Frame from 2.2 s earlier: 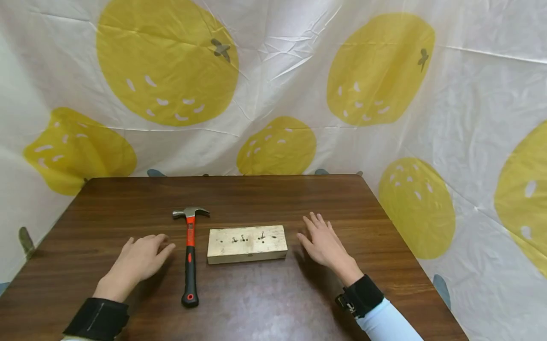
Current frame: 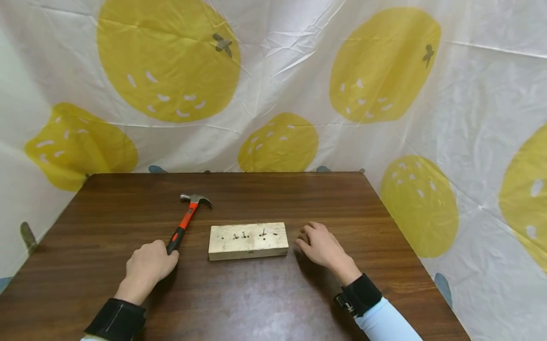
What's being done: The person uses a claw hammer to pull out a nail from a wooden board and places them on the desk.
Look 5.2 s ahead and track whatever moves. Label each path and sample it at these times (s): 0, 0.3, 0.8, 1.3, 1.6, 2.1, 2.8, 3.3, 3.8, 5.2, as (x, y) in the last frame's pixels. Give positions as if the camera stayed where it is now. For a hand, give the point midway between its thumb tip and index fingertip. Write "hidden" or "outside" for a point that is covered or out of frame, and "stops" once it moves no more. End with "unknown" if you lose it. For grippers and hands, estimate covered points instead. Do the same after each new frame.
red and black claw hammer: (179, 233) (177, 232) (178, 231) (180, 230) (180, 227) (186, 218) (212, 219) (228, 227) (237, 236) (245, 241)
left hand: (173, 251) (172, 249) (176, 246) (178, 243) (177, 242) (182, 232) (202, 236) (210, 243) (218, 248) (224, 253)
right hand: (293, 233) (293, 231) (294, 231) (295, 231) (294, 231) (293, 225) (286, 213) (282, 206) (281, 209) (278, 216)

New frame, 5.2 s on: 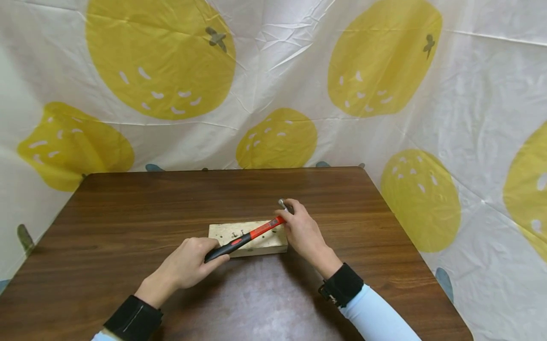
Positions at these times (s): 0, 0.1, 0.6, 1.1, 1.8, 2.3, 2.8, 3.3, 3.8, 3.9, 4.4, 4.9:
red and black claw hammer: (244, 240) (244, 240) (243, 239) (242, 236) (241, 223) (226, 232) (213, 241) (216, 230) (216, 222) (216, 219) (207, 215) (200, 215)
left hand: (223, 252) (223, 251) (222, 251) (221, 243) (208, 219) (237, 229) (240, 235) (241, 238) (241, 235) (240, 235) (230, 232) (220, 235)
right hand: (277, 214) (277, 212) (279, 213) (278, 215) (273, 217) (253, 230) (244, 237) (242, 239) (241, 240) (240, 240) (247, 238) (262, 237)

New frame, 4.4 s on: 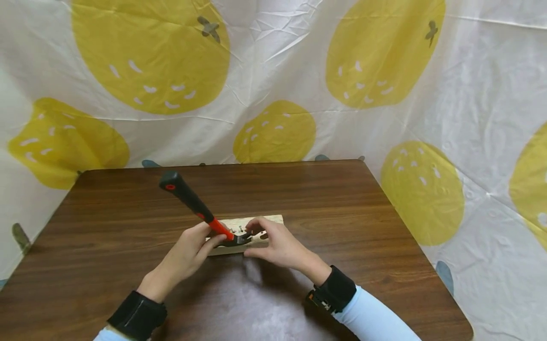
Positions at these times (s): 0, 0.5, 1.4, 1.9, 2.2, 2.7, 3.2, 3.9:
red and black claw hammer: (203, 212) (196, 213) (190, 211) (192, 207) (193, 209) (197, 215) (197, 222) (207, 198)
left hand: (227, 230) (217, 233) (207, 231) (208, 231) (209, 231) (211, 234) (211, 240) (212, 230)
right hand: (244, 235) (261, 233) stops

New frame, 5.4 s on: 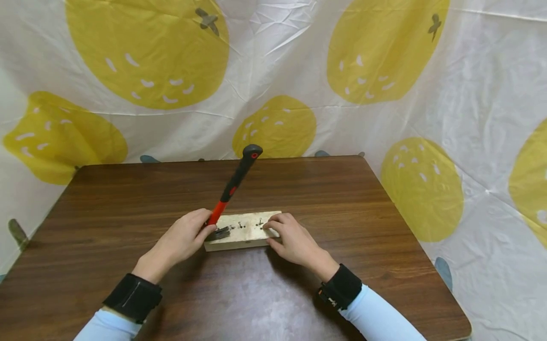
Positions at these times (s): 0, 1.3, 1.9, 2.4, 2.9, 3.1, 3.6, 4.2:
red and black claw hammer: (229, 190) hidden (244, 188) (245, 186) (240, 187) (238, 187) (233, 187) (215, 190)

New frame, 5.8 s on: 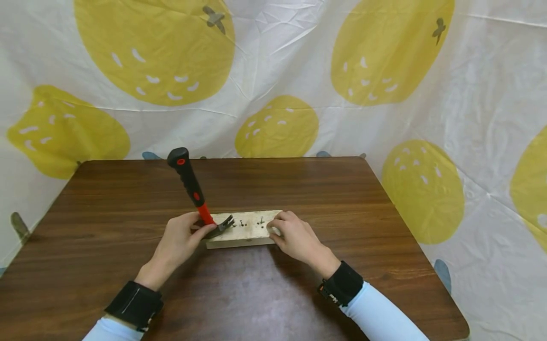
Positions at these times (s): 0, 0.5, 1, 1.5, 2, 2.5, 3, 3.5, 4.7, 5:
red and black claw hammer: (195, 194) (191, 195) (188, 196) (183, 196) (187, 195) (196, 196) (200, 195) (202, 195) stops
thin metal nail: (230, 223) (231, 222) (231, 223) (229, 222) (235, 223) (245, 230) (250, 233) (251, 236) (256, 224) (265, 220)
left hand: (214, 220) (215, 219) (215, 219) (213, 218) (217, 219) (223, 224) (227, 224) stops
right hand: (265, 229) (265, 228) (262, 220) (259, 217) (255, 214) (250, 219) (250, 225) (247, 231) (254, 220) (263, 216)

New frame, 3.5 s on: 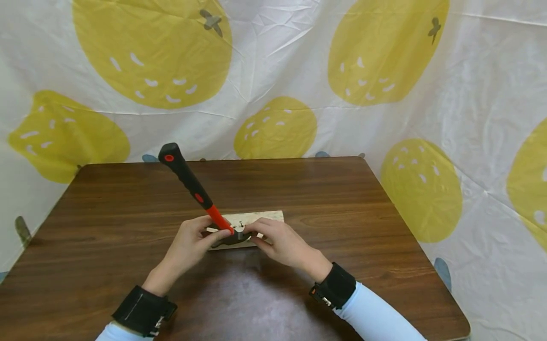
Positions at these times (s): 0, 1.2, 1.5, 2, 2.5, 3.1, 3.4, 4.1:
thin metal nail: (250, 237) (255, 224) (264, 220) hidden hidden hidden hidden hidden
left hand: (230, 225) (229, 227) (227, 227) (224, 225) (223, 224) (221, 222) stops
right hand: (246, 232) (252, 221) (262, 217) (280, 215) (297, 218) (310, 215) stops

